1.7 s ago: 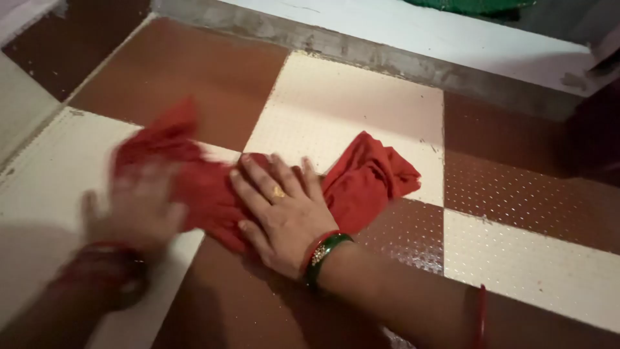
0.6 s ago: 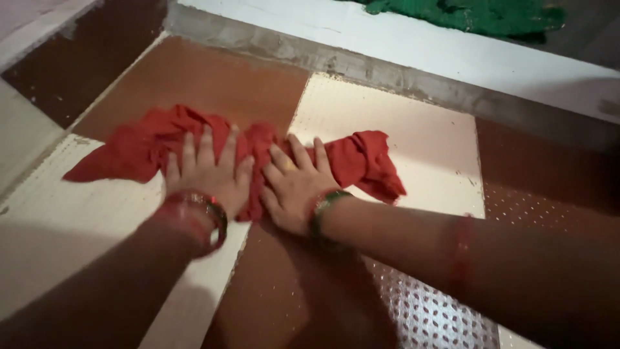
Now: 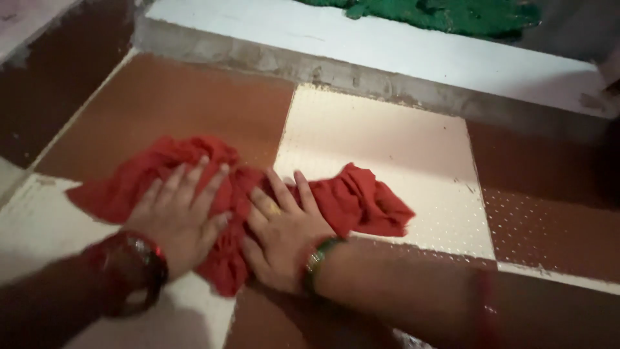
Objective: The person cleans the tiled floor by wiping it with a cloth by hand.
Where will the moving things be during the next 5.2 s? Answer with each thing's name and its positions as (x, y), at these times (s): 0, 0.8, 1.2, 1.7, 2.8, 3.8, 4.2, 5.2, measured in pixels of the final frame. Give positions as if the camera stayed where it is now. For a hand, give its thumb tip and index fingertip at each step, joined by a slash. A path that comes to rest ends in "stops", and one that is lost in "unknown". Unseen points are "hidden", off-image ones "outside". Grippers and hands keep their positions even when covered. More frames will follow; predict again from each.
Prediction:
red cloth: (242, 199) (187, 277) (188, 156) (118, 239) (288, 191) (315, 168) (263, 261) (245, 152)
left hand: (227, 213)/(223, 162) (155, 338)/(144, 269) (157, 140)/(144, 105) (89, 269)/(83, 210) (287, 225)/(288, 180) (314, 198)/(317, 159) (247, 330)/(253, 266) (249, 166)/(251, 122)
right hand: (247, 244)/(252, 205) outside/(213, 313) (170, 175)/(182, 139) (91, 286)/(86, 238) (304, 249)/(314, 210) (322, 213)/(348, 167) outside/(290, 293) (265, 186)/(275, 148)

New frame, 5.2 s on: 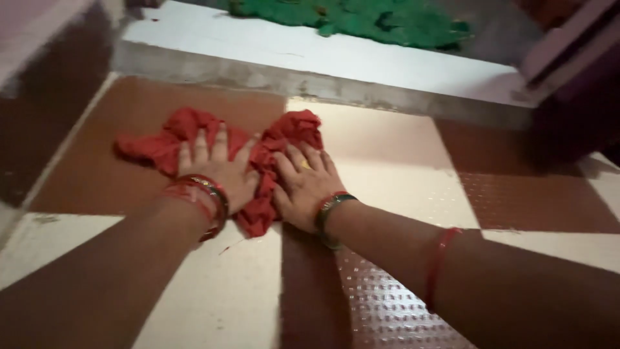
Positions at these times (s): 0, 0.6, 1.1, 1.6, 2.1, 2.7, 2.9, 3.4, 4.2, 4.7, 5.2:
red cloth: (250, 160) (305, 304) (179, 175) (325, 214) (161, 266) outside (95, 305) (141, 198) outside outside hidden
left hand: (255, 173)/(250, 130) outside/(312, 310) (173, 188)/(171, 142) (326, 242)/(327, 191) (137, 276)/(130, 212) outside/(122, 307) (71, 308)/(31, 252) (136, 157)/(79, 104) unknown
right hand: (276, 190)/(279, 153) outside/(334, 312) (199, 206)/(205, 165) (344, 259)/(354, 216) (193, 320)/(197, 254) outside/(183, 324) (191, 242)/(126, 205) (202, 129)/(205, 105) (85, 227)/(41, 116) unknown

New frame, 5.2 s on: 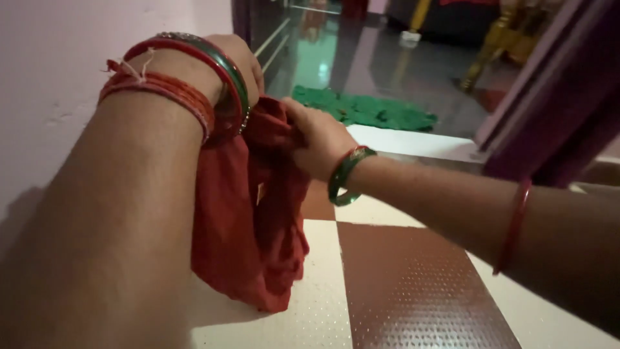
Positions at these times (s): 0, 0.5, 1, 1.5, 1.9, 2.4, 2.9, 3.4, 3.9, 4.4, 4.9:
red cloth: (250, 204) (258, 338) (249, 310) (232, 296) outside outside (300, 343) outside (388, 255) (432, 331) (391, 248)
left hand: (257, 127)/(270, 128) (285, 260)/(283, 250) (282, 309)/(262, 275) (252, 283)/(236, 259) outside outside/(324, 326) (324, 343)/(303, 305) outside (405, 261)/(396, 235) outside/(449, 316) (401, 250)/(393, 225)
right hand: (290, 144)/(275, 117) (294, 324)/(277, 289) (289, 311)/(277, 272) (258, 291)/(246, 259) outside outside/(335, 327) outside/(316, 309) outside (411, 265)/(404, 237) outside/(444, 319) (413, 256)/(408, 228)

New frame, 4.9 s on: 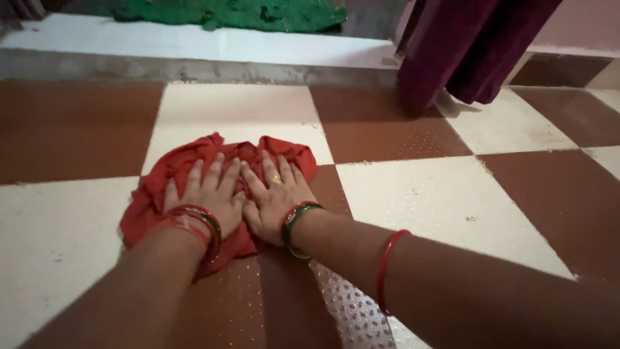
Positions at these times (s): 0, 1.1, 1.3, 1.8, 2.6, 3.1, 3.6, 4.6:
red cloth: (221, 194) outside outside outside outside outside outside outside
left hand: (241, 195)/(235, 160) outside/(342, 321) outside/(342, 346) outside/(210, 337) outside outside outside outside
right hand: (248, 202)/(247, 161) outside/(355, 342) outside outside/(232, 342) outside outside outside outside

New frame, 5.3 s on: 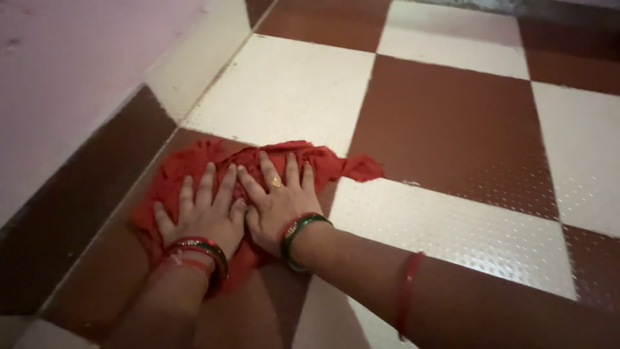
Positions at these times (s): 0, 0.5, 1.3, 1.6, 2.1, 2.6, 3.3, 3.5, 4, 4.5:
red cloth: (237, 194) (141, 252) (166, 236) (160, 226) (229, 246) (275, 174) (339, 168) (360, 216) (218, 248) (283, 284)
left hand: (241, 202)/(229, 164) (154, 255)/(125, 226) (182, 239)/(162, 203) (177, 228)/(160, 197) (247, 268)/(230, 220) (292, 184)/(299, 146) (357, 185)/(368, 150) (374, 244)/(392, 203) (226, 280)/(238, 228) (299, 314)/(310, 252)
right hand: (249, 207)/(244, 164) (158, 265)/(141, 217) (186, 247)/(176, 202) (183, 233)/(174, 191) (254, 275)/(252, 221) (298, 193)/(307, 150) (359, 198)/(378, 165) (374, 263)/(399, 221) (208, 303)/(235, 247) (307, 345)/(322, 282)

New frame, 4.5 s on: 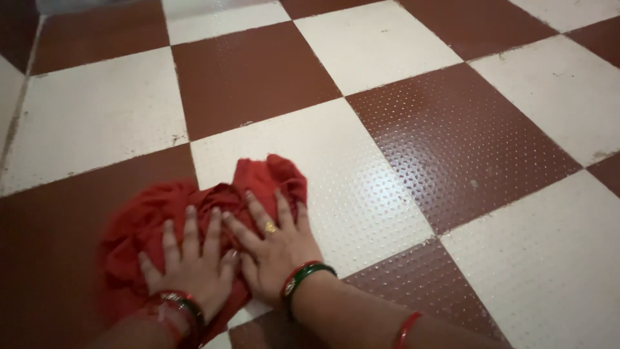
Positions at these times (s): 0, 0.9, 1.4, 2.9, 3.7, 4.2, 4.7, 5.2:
red cloth: (203, 238) (403, 156) (406, 180) (423, 131) (469, 221) (323, 240) (310, 179) (303, 113)
left hand: (234, 254)/(215, 209) (421, 168)/(416, 134) (412, 197)/(412, 160) (442, 139)/(438, 114) (465, 236)/(479, 197) (331, 263)/(322, 214) (321, 192)/(314, 154) (309, 117)/(303, 93)
right hand: (242, 255)/(227, 211) (432, 175)/(432, 137) (424, 208)/(428, 165) (457, 148)/(462, 117) (477, 249)/(496, 208) (346, 267)/(336, 216) (334, 195)/(329, 155) (321, 117)/(320, 89)

